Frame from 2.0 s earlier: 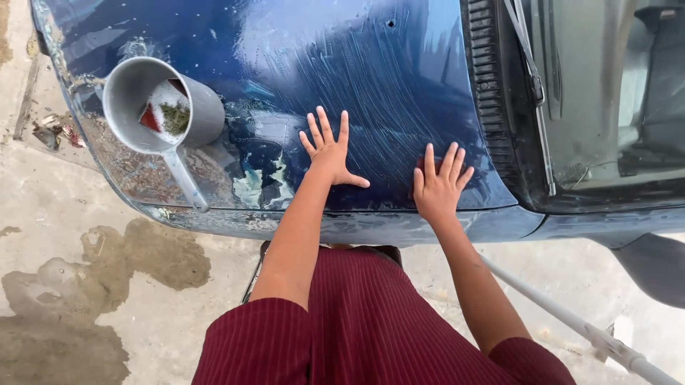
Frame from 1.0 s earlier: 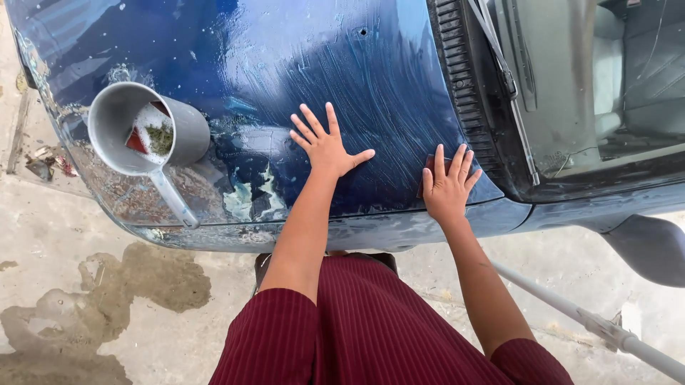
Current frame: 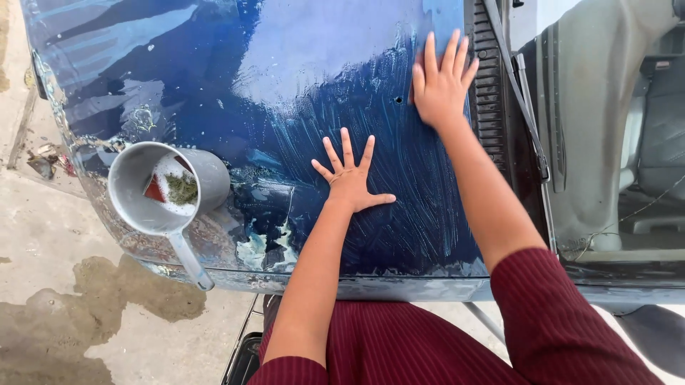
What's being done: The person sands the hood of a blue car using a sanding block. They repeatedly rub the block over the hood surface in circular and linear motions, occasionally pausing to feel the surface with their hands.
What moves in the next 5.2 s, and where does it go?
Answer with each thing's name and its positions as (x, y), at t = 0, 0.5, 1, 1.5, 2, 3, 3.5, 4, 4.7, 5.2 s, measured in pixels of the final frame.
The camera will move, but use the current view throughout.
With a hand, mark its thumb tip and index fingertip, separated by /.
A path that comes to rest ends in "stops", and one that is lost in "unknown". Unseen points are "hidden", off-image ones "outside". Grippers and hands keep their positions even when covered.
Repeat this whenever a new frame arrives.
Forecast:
reddish-brown sanding block: (436, 81) (448, 131) (436, 116) (440, 258) (396, 171) (382, 217) (375, 72) (350, 163) (342, 94) (318, 112)
left hand: (395, 197)/(370, 135) (389, 201)/(371, 132) (388, 201)/(372, 129) (379, 198)/(365, 139) (310, 214)/(294, 179) (288, 196)/(272, 158) (288, 190)/(277, 155) stops
right hand: (417, 66)/(431, 35) (428, 122)/(442, 93) (416, 107)/(431, 77) (420, 247)/(437, 225) (377, 165)/(387, 137) (363, 207)/(372, 181) (362, 60)/(373, 32) (331, 152)/(339, 125) (324, 77)/(333, 52) (299, 100)/(309, 73)

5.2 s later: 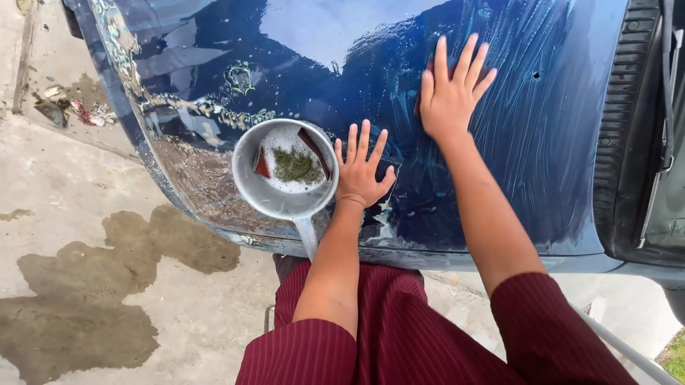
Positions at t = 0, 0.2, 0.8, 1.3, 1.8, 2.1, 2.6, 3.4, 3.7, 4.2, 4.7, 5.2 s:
reddish-brown sanding block: (444, 90) (444, 67) (435, 42) (416, 105) (409, 145) (391, 93) (384, 110) (365, 109) (386, 118) (441, 209) (453, 240) (417, 205)
left hand: (392, 169)/(385, 133) (393, 170)/(386, 134) (386, 167)/(379, 131) (384, 165)/(376, 129) (383, 169)/(371, 132) (386, 165)/(359, 131) (391, 166)/(356, 130) (387, 170)/(348, 133) (390, 170)/(353, 133) (391, 163)/(360, 129) stops
right hand: (426, 75)/(440, 43) (429, 53)/(446, 20) (418, 25)/outside (387, 89)/(394, 57) (377, 134)/(379, 105) (362, 74)/(370, 41) (352, 104)/(352, 72) (328, 111)/(324, 80) (354, 117)/(354, 85) (417, 194)/(423, 170) (423, 234)/(431, 211) (391, 202)/(404, 176)

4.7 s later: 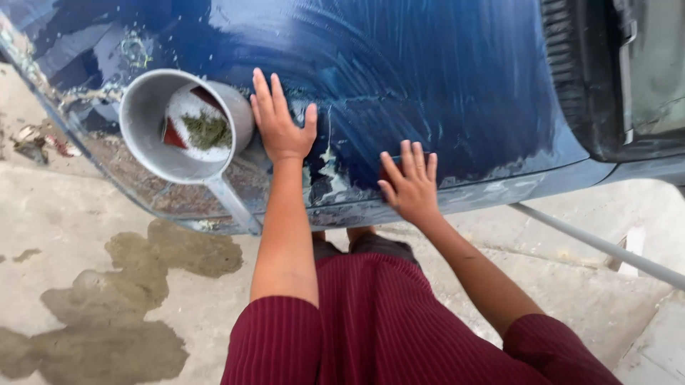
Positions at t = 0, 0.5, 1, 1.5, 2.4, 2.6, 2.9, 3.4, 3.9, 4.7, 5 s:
reddish-brown sanding block: (407, 179) (357, 147) (430, 104) (488, 116) (526, 113) (567, 167) (510, 95) (536, 117) (560, 144) (499, 85) (480, 69)
left hand: (313, 106)/(274, 76) (309, 107)/(275, 77) (377, 138)/(356, 107) (401, 114)/(369, 76) (395, 114)/(370, 76) stops
right hand: (375, 179)/(377, 152) (327, 150)/(332, 118) (400, 105)/(413, 73) (459, 106)/(482, 78) (502, 100)/(526, 71) (554, 150)/(584, 131) (487, 89)/(512, 58) (518, 101)/(549, 74) (545, 129)/(572, 106) (474, 77)/(496, 42) (454, 61)/(475, 22)

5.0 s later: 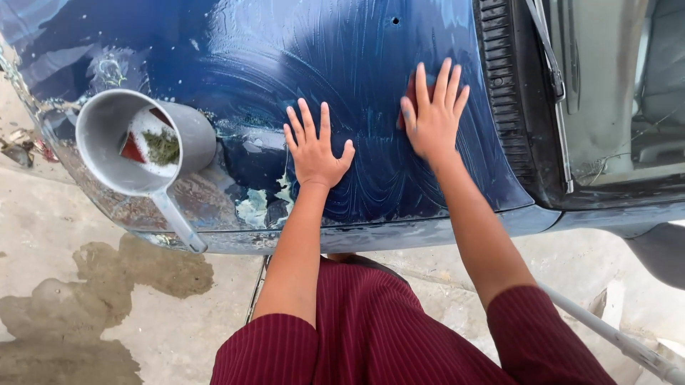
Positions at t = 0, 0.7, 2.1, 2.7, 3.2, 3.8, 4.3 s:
reddish-brown sanding block: (427, 106) (385, 164) (356, 142) (308, 127) (368, 137) (408, 148) (456, 172)
left hand: (348, 141)/(323, 102) (344, 145)/(319, 110) (294, 193)/(279, 166) (296, 194)/(280, 166) (298, 194)/(280, 165) (298, 193)/(281, 163) (298, 195)/(288, 168)
right hand: (403, 97)/(422, 64) (359, 153)/(367, 123) (336, 137)/(337, 108) (288, 127)/(288, 98) (355, 123)/(366, 97) (399, 125)/(422, 107) (440, 151)/(463, 133)

